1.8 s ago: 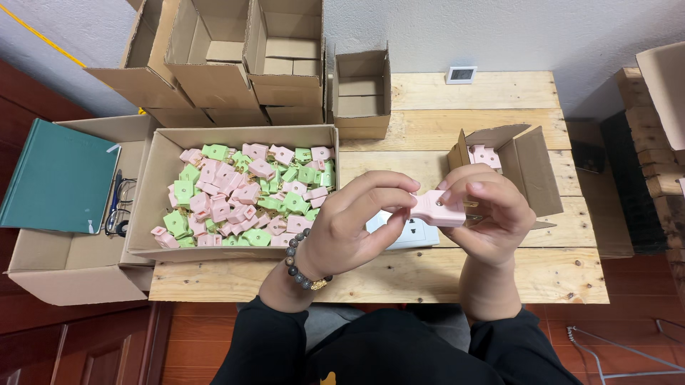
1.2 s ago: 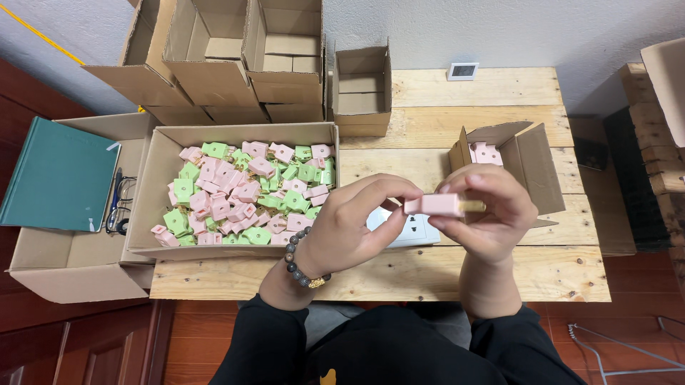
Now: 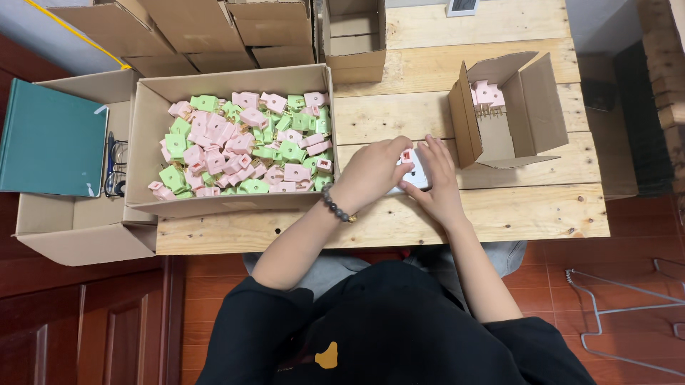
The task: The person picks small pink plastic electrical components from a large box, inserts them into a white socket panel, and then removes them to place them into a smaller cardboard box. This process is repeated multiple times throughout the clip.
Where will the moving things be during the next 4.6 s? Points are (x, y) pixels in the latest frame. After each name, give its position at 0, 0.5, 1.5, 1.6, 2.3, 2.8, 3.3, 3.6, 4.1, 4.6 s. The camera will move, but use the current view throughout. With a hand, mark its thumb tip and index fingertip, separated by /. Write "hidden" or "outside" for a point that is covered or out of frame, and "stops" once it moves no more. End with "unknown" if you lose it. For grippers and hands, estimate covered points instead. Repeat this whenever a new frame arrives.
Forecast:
pink plastic plug: (407, 158) (423, 161) (409, 147) (407, 154) hidden hidden hidden (403, 166) (425, 163) (535, 56)
left hand: (406, 167)/(407, 149) (423, 170)/(421, 154) (423, 159)/(418, 133) (411, 166)/(415, 132) (392, 182)/(396, 168) (391, 180)/(395, 160) (398, 180)/(386, 159) (415, 182)/(407, 153) (426, 178)/(426, 151) (449, 208)/(467, 187)
right hand: (396, 179)/(417, 142) (398, 184)/(415, 145) (397, 186)/(414, 151) (397, 186)/(414, 151) (398, 185)/(414, 149) (396, 185)/(413, 149) (396, 185)/(414, 148) (398, 186)/(414, 149) (424, 192)/(432, 162) (520, 74)/(540, 56)

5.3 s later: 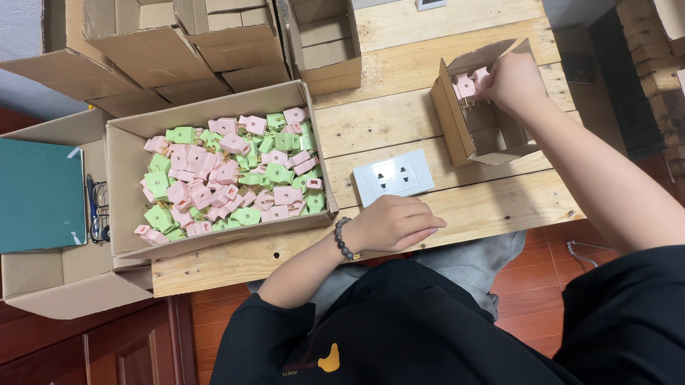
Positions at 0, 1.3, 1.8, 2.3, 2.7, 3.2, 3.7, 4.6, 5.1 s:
pink plastic plug: (483, 79) (469, 83) stops
pink plastic plug: hidden hidden hidden (277, 140) (398, 155) (400, 148) (409, 143) (415, 149) (402, 159)
left hand: (434, 229)/(443, 223) (266, 145)/(274, 134) (293, 165)/(298, 153) (276, 154)/(278, 122) (391, 174)/(396, 133) (379, 145)/(384, 118) (394, 171)/(387, 128) (400, 172)/(392, 128) (393, 151)/(400, 127)
right hand: (481, 89)/(499, 89) (484, 174)/(480, 175) (442, 196)/(440, 192) (431, 187)/(428, 186) (408, 165)/(417, 124) (415, 158)/(420, 134) (418, 172)/(428, 127) (421, 173)/(440, 126) (389, 187)/(405, 151)

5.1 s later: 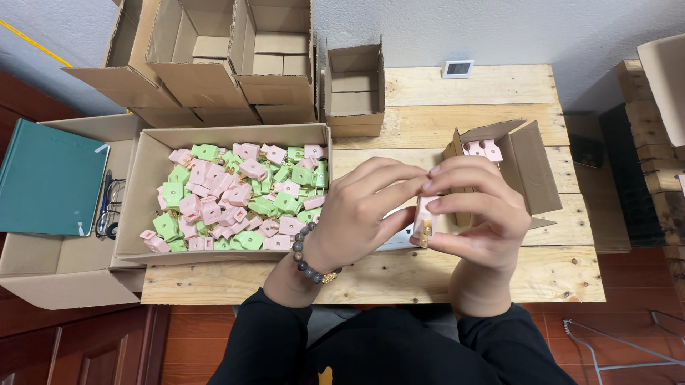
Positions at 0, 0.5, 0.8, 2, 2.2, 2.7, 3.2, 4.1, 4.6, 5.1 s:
pink plastic plug: (427, 215) (430, 201) (446, 210) (466, 211) (464, 210) (454, 210) (434, 207) (447, 216) (436, 202) (440, 206)
left hand: (419, 205)/(429, 185) (426, 226)/(437, 210) (419, 229)/(420, 212) (419, 217)/(430, 199) (416, 216)/(424, 201) (410, 210)/(418, 190) (412, 234)/(413, 210) (414, 197)/(427, 175) (419, 235)/(422, 207) (411, 218)/(420, 197)
right hand: (410, 239)/(431, 208) (414, 221)/(433, 196) (434, 223)/(455, 189) (456, 238)/(484, 198) (452, 234)/(482, 199) (442, 233)/(476, 203) (426, 226)/(454, 196) (426, 240)/(455, 210) (422, 214)/(442, 191) (439, 228)/(506, 183)

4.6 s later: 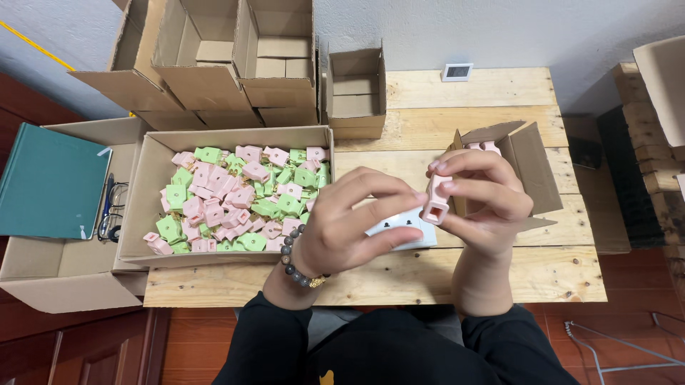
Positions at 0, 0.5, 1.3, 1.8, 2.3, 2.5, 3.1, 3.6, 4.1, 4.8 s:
pink plastic plug: (438, 199) (442, 203) (445, 206) (442, 205) (437, 207) (439, 200) (436, 201) (429, 204) (438, 206) (449, 210)
left hand: (422, 231)/(424, 203) (413, 215)/(422, 194) (421, 223)/(422, 195) (413, 203)/(423, 184) (414, 199)/(430, 180) (411, 196)/(413, 196) (406, 199)/(419, 204) (420, 217)/(425, 217) (441, 238)/(447, 239) (436, 232)/(425, 186)
right hand: (423, 212)/(443, 189) (440, 226)/(506, 180) (456, 239)/(498, 166) (433, 236)/(492, 187) (418, 232)/(472, 198) (430, 226)/(481, 198) (431, 206)/(467, 199) (422, 202)/(439, 190) (428, 245)/(435, 184) (447, 234)/(464, 172)

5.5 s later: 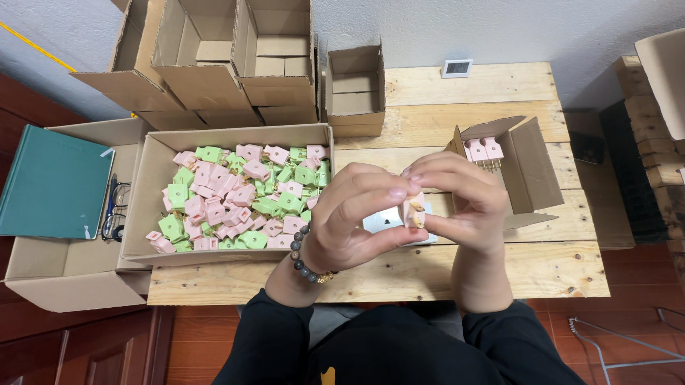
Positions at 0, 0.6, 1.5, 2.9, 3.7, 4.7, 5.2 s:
pink plastic plug: (414, 209) (411, 183) (417, 216) (390, 231) hidden (410, 233) (487, 248)
left hand: (425, 231)/(407, 190) (426, 200)/(415, 154) (424, 226)/(414, 209) (382, 231)/(394, 231) (389, 233)/(401, 207) (417, 242)/(417, 223) (436, 270)/(439, 252)
right hand: (401, 218)/(413, 186) (409, 221)/(429, 173) (399, 244)/(419, 198) (402, 245)/(416, 207) (402, 244)/(417, 205) (409, 243)/(425, 213) (475, 276)/(491, 226)

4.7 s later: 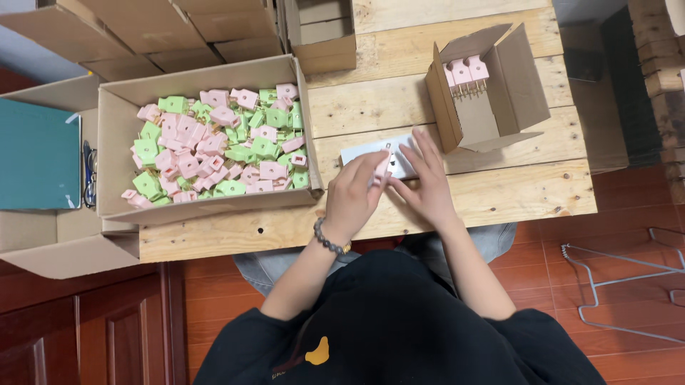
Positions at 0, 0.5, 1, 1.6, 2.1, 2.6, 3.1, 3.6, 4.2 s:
pink plastic plug: (382, 167) (456, 170) (467, 127) hidden hidden hidden hidden hidden hidden
pink plastic plug: hidden hidden hidden hidden hidden hidden (282, 116) (384, 135) (386, 122)
left hand: (390, 175)/(388, 155) (408, 200)/(407, 179) (377, 190)/(375, 172) (364, 189)/(365, 176) (280, 169)/(279, 159) (282, 157)/(281, 136) (280, 125)/(287, 108) (370, 166)/(372, 106) (367, 145)/(360, 91)
right hand: (386, 179)/(398, 145) (445, 200)/(459, 146) (475, 142)/(462, 118) (472, 132)/(459, 121) (474, 124)/(454, 110) (459, 154)/(450, 137) (432, 162)/(423, 146) (388, 157)/(398, 115) (399, 144)/(410, 103)

